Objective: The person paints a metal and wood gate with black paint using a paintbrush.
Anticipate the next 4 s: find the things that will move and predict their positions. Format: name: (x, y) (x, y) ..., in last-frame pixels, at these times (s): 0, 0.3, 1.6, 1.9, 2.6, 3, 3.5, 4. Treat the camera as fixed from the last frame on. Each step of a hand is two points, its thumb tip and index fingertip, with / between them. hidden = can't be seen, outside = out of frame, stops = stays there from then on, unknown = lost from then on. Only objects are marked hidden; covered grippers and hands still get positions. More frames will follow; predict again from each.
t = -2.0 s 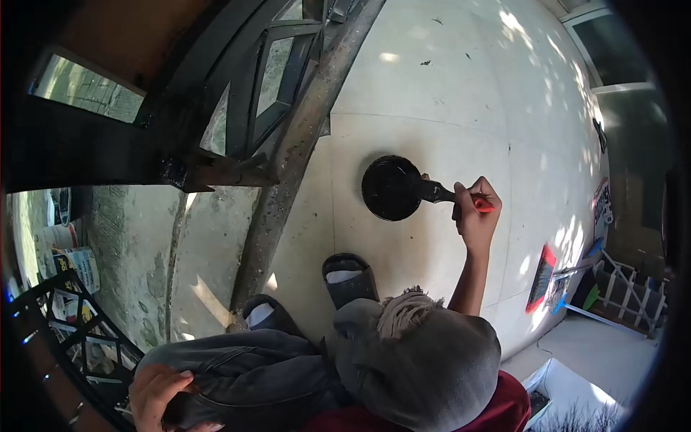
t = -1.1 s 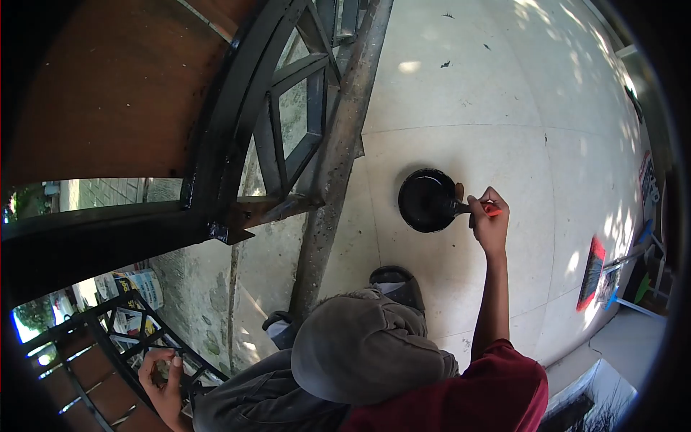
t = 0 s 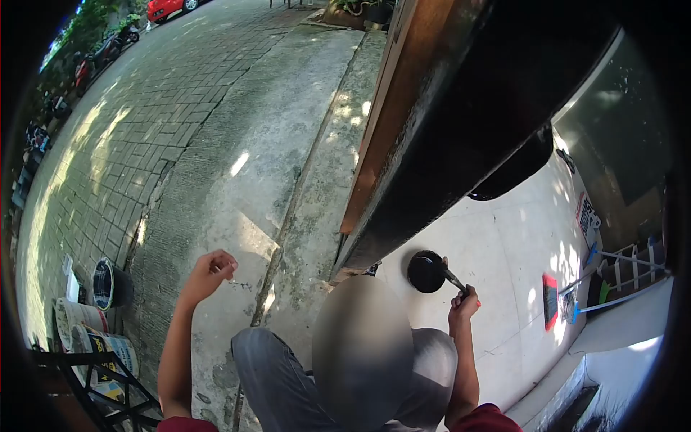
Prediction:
paintbrush with red-tipped handle: (459, 284) (452, 292) hidden hidden (452, 287) (448, 334) (424, 320) (397, 342)
left hand: (235, 266)/(234, 267) (261, 351)/(258, 341) unknown

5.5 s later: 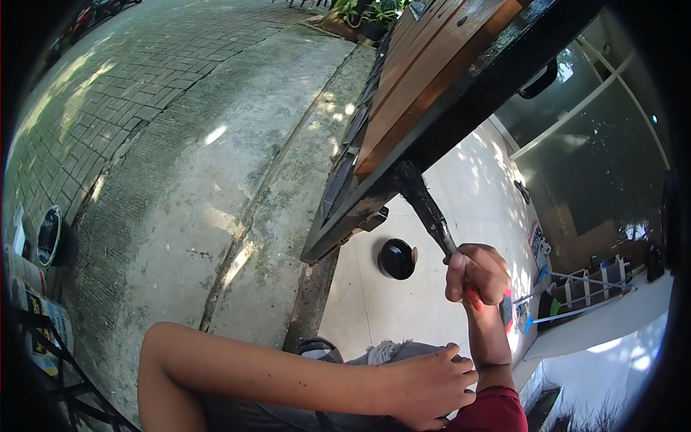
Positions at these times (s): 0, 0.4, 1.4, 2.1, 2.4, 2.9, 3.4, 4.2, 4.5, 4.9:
paintbrush with red-tipped handle: (441, 232) (410, 249) (437, 234) (477, 222) (450, 230) (373, 264) (383, 258) (371, 267) (372, 264) (380, 268)
left hand: (441, 422)/(458, 402) (439, 423)/(458, 402) outside/(468, 411) (455, 413)/(468, 404) (456, 418)/(466, 407) (448, 392)/(464, 403) (452, 398)/(460, 411) (456, 426)/(454, 405) (455, 421)/(453, 404) (452, 418)/(454, 405)
right hand: (451, 247)/(464, 268) (419, 259)/(434, 275) (446, 253)/(458, 270) (476, 252)/(482, 271) (467, 247)/(473, 265) (385, 276)/(396, 290) (391, 269)/(402, 285) (383, 276)/(390, 289) (391, 275)/(399, 286) (389, 275)/(399, 288)

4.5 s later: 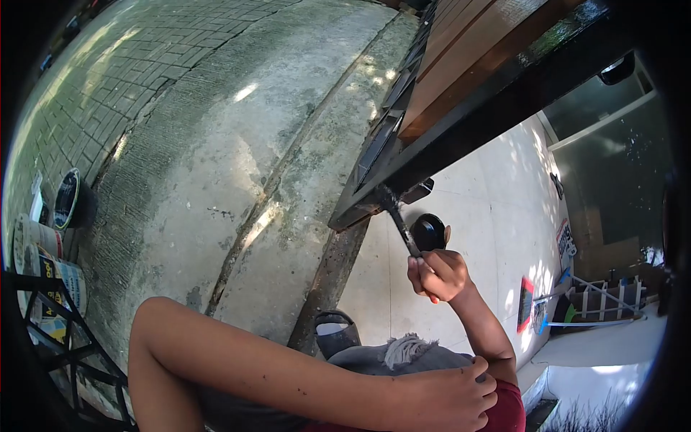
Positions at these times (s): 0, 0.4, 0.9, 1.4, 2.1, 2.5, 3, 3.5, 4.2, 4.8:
paintbrush with red-tipped handle: (409, 242) (418, 248) (431, 237) (426, 251) (425, 252) (431, 250) (425, 247) (430, 250) (444, 247) (465, 237)
left hand: (466, 430)/(467, 411) (462, 426)/(468, 411) (466, 429)/(473, 421) (468, 430)/(473, 412) (469, 428)/(478, 413) (466, 424)/(475, 411) (463, 429)/(476, 412) (462, 427)/(479, 410) outside/(487, 419) outside/(485, 413)
right hand: (428, 257)/(436, 272) (427, 258)/(437, 275) (441, 251)/(446, 264) (439, 264)/(446, 281) (433, 264)/(439, 284) (439, 262)/(446, 283) (438, 254)/(446, 278) (442, 255)/(450, 277) (444, 249)/(456, 272) (472, 234)/(480, 260)

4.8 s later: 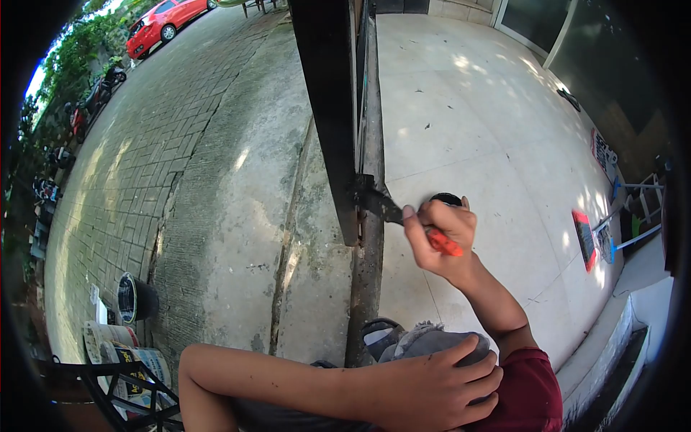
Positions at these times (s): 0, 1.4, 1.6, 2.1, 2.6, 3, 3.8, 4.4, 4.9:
paintbrush with red-tipped handle: (402, 218) (417, 184) (418, 187) (425, 178) (433, 199) (395, 237) (373, 242) (368, 246) (378, 238)
left hand: outside/(492, 404) (458, 431)/(501, 398) (455, 429)/(499, 396) (452, 429)/(497, 398) (456, 422)/(495, 398) (456, 425)/(491, 401) outside/(474, 431) (465, 396)/(484, 401) (474, 397)/(492, 403)
right hand: (409, 211)/(431, 234) (430, 168)/(449, 188) (429, 166)/(449, 185) (437, 157)/(454, 173) (443, 185)/(462, 208) (405, 245)/(425, 262) (377, 251)/(389, 263) (381, 249)/(392, 260) (389, 245)/(401, 254)

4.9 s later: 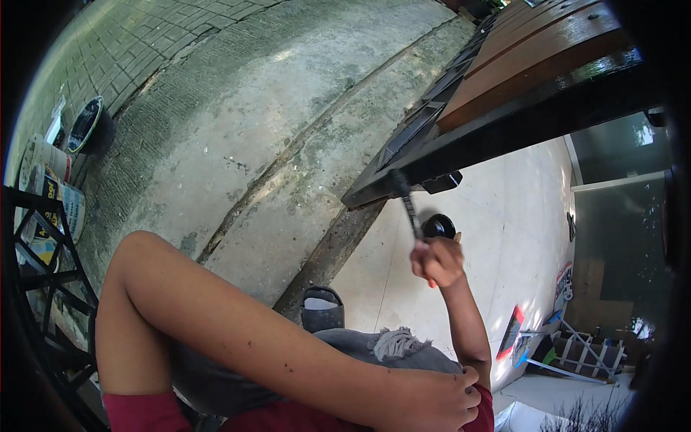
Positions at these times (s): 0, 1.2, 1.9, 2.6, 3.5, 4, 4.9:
paintbrush with red-tipped handle: (417, 229) (458, 228) (416, 224) (399, 230) (417, 271) (451, 258) (473, 251)
left hand: (438, 420)/(447, 430) (437, 428)/outside outside outside/(479, 425) outside/(451, 428) (453, 368)/(463, 347) (334, 284)/(335, 250)
right hand: (421, 242)/(429, 259) (448, 246)/(453, 257) (422, 243)/(427, 252) (408, 251)/(413, 257) (422, 271)/(424, 291) (456, 267)/(456, 272) (475, 265)/(475, 263)

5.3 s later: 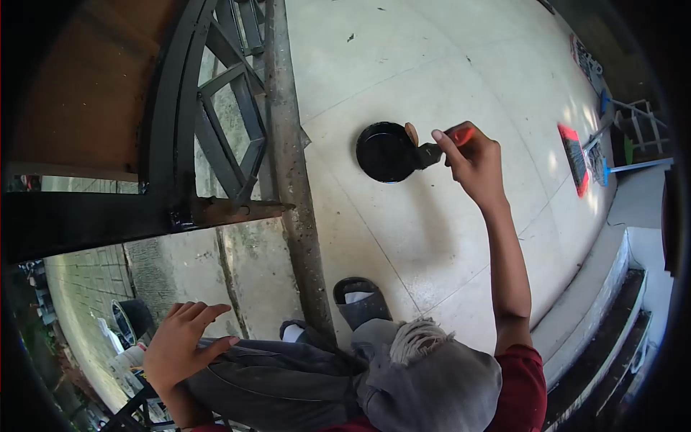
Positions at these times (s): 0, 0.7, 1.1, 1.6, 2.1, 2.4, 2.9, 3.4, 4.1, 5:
paintbrush with red-tipped handle: (437, 150) (396, 141) (431, 155) (428, 186) (341, 185) (303, 216) (280, 201) (282, 194) (281, 175) (269, 153)
left hand: (234, 345)/(224, 309) (195, 339)/(188, 315) (194, 335)/(187, 311) (198, 325)/(190, 305) (194, 309)/(142, 263) (186, 323)/(137, 264) (129, 296)/(116, 269) (135, 281)/(116, 262) (139, 273)/(124, 255) (139, 308)/(127, 295)
right hand: (437, 132)/(446, 144) (389, 131)/(402, 139) (452, 138)/(447, 151) (452, 177)/(439, 187) (383, 183)/(371, 169) (335, 228)/(326, 202) (311, 217)/(295, 192) (309, 204)/(295, 188) (295, 167)/(300, 169) (282, 135)/(281, 151)

